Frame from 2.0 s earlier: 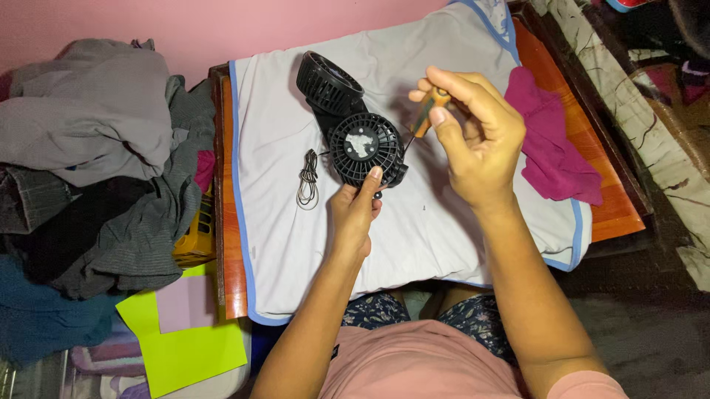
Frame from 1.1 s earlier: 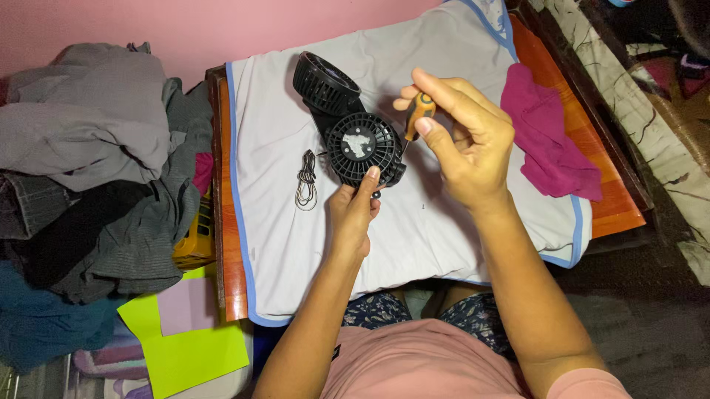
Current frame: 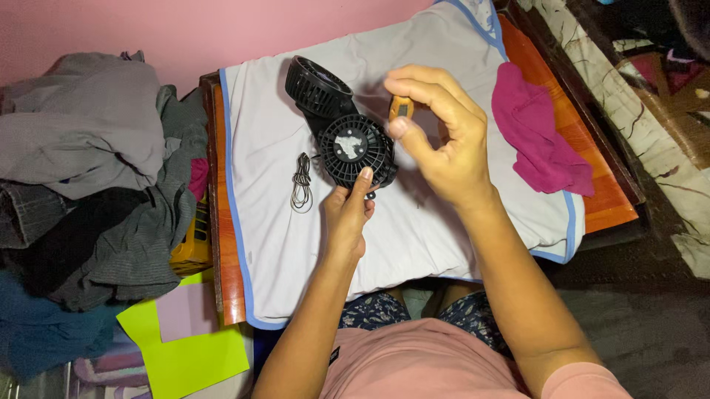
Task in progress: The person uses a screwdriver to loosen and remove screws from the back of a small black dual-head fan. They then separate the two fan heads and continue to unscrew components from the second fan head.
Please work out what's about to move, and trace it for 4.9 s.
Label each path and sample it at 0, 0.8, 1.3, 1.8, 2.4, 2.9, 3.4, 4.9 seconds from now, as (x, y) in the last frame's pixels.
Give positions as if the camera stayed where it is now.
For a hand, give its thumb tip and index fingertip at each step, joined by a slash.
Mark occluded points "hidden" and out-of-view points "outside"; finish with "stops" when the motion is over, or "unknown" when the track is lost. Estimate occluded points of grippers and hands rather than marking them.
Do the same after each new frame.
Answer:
orange and black screwdriver: (399, 115) (403, 116) (394, 123) (393, 122) (409, 115) (410, 111) (428, 115) (416, 143)
right hand: (387, 128)/(394, 87) (406, 114)/(407, 71) (394, 124)/(387, 87) (382, 131)/(382, 84) (403, 122)/(411, 74) (402, 120)/(410, 75) (435, 109)/(428, 79) (399, 156)/(407, 158)

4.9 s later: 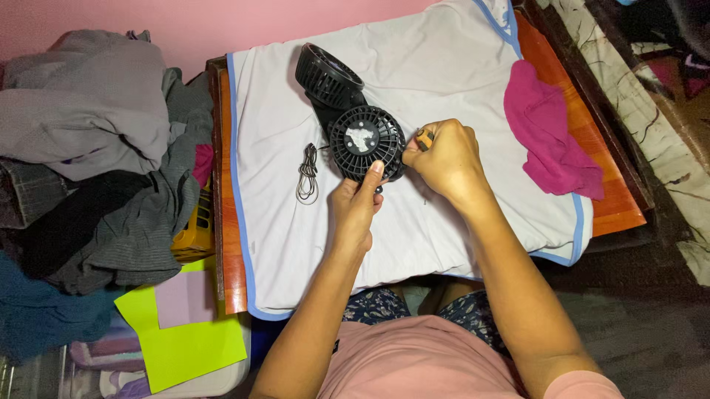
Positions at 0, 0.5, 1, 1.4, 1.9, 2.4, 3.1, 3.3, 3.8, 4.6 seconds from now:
black dual-head fan: (348, 115) (350, 119) (347, 120) (351, 119) (358, 140) (357, 143) (356, 142) (358, 142) (359, 146) (338, 155)
orange and black screwdriver: (426, 140) (437, 149) (440, 149) (443, 135) (440, 139) (432, 141) (428, 148) (428, 149) (427, 152) (437, 130)
left hand: (379, 165)/(383, 176) (380, 167)/(385, 180) (353, 162)/(360, 165) (351, 162)/(359, 155) (307, 172)/(326, 153) (286, 139)/(309, 140) (329, 179)/(284, 112) (325, 175)/(292, 121) (309, 172)/(293, 122) (281, 164)/(271, 117)
right hand: (409, 152)/(417, 155) (422, 165)/(429, 161) (428, 160)/(430, 158) (429, 144)/(427, 144) (418, 146)/(422, 149) (412, 149)/(416, 153) (409, 156)/(409, 158) (407, 156)/(411, 160) (406, 158)/(412, 165) (401, 148)/(410, 128)

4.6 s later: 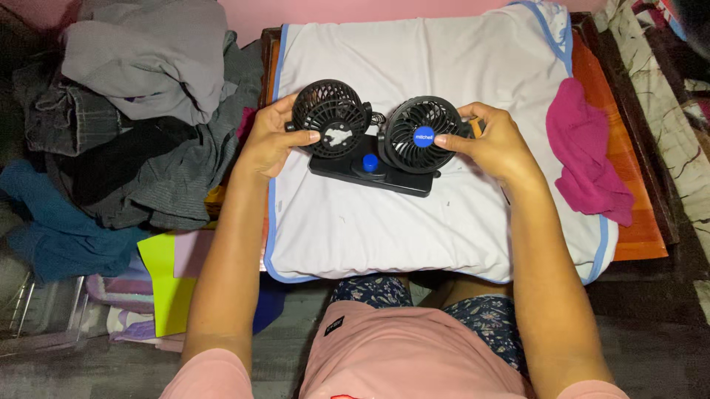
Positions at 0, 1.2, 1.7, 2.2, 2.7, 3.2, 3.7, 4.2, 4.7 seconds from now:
orange and black screwdriver: (477, 131) (505, 133) (448, 112) (539, 85) (596, 132) (559, 108) (515, 125) (499, 143) (490, 155)
left hand: (318, 138)/(316, 92) (321, 151)/(320, 101) (411, 192)/(403, 128) (435, 165)/(438, 120) (433, 126)/(426, 97) (437, 127)/(426, 84) (443, 141)/(436, 112) (441, 143)/(438, 115) (441, 146)/(438, 116)
right hand: (439, 143)/(450, 125) (431, 180)/(421, 110) (432, 154)/(427, 131) (493, 92)/(502, 44) (620, 94)/(611, 80) (576, 85)/(573, 73) (516, 133)/(562, 103) (494, 150)/(529, 130) (478, 157)/(511, 140)

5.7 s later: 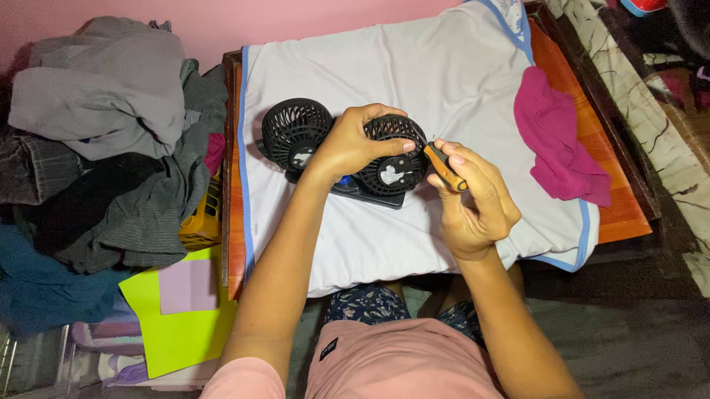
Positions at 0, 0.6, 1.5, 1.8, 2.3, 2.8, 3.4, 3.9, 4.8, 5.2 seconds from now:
orange and black screwdriver: (442, 166) (427, 174) (437, 155) (440, 152) (439, 152) (445, 146) (437, 164) (442, 158) (440, 125) (429, 96)
left hand: (411, 147)/(405, 119) (412, 148)/(405, 121) (410, 145)/(402, 119) (410, 145)/(402, 119) (410, 145)/(402, 120) (410, 144)/(401, 119) (402, 149)/(389, 110) (399, 151)/(390, 111) (399, 145)/(390, 108) (394, 142)/(394, 109)
right hand: (430, 168)/(455, 154) (407, 180)/(437, 166) (424, 179)/(447, 161) (436, 166)/(458, 151) (441, 165)/(459, 150) (447, 164)/(467, 149) (426, 176)/(454, 166) (433, 172)/(449, 169) (435, 130)/(456, 108) (427, 101)/(428, 70)

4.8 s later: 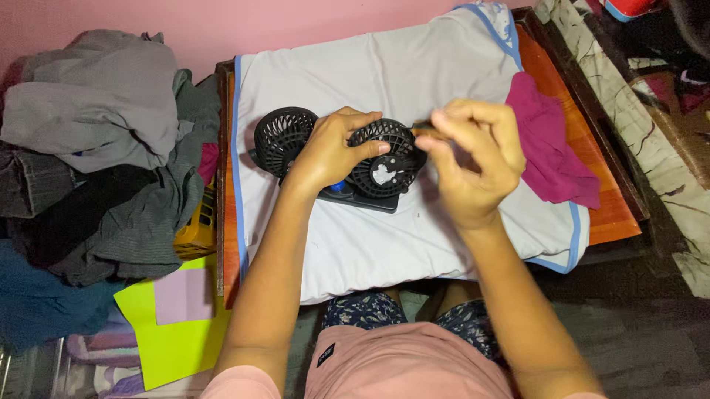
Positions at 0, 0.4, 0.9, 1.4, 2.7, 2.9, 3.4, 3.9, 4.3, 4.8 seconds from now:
orange and black screwdriver: (425, 130) (413, 102) (415, 103) (417, 118) (416, 132) (420, 130) (419, 129) (418, 128) (421, 120) (422, 115)
right hand: (421, 135)/(439, 113) (412, 107)/(411, 77) (411, 120)/(417, 80) (402, 142)/(412, 120) (407, 142)/(427, 118) (431, 138)/(432, 111) (431, 135)/(435, 106) (423, 139)/(434, 111) (433, 126)/(435, 93) (438, 116)/(435, 87)

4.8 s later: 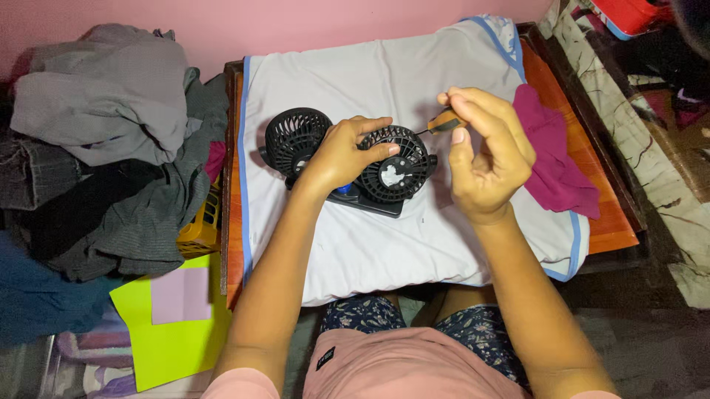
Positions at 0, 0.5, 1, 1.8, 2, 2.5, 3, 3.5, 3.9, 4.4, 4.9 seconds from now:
orange and black screwdriver: (443, 122) (437, 117) (438, 119) (441, 109) (437, 112) (444, 105) (443, 113) (451, 121) (452, 125) stops
left hand: (397, 150)/(389, 120) (413, 183)/(392, 126) (409, 186)/(391, 129) stops
right hand: (457, 124)/(458, 95) (444, 122)/(457, 96) (439, 128)/(449, 90) (446, 115)/(451, 80) (426, 130)/(436, 87) (438, 112)/(449, 73) (432, 129)/(459, 88) (448, 129)/(468, 89) (449, 128)/(471, 97) (449, 129)/(478, 102) (440, 127)/(471, 95)

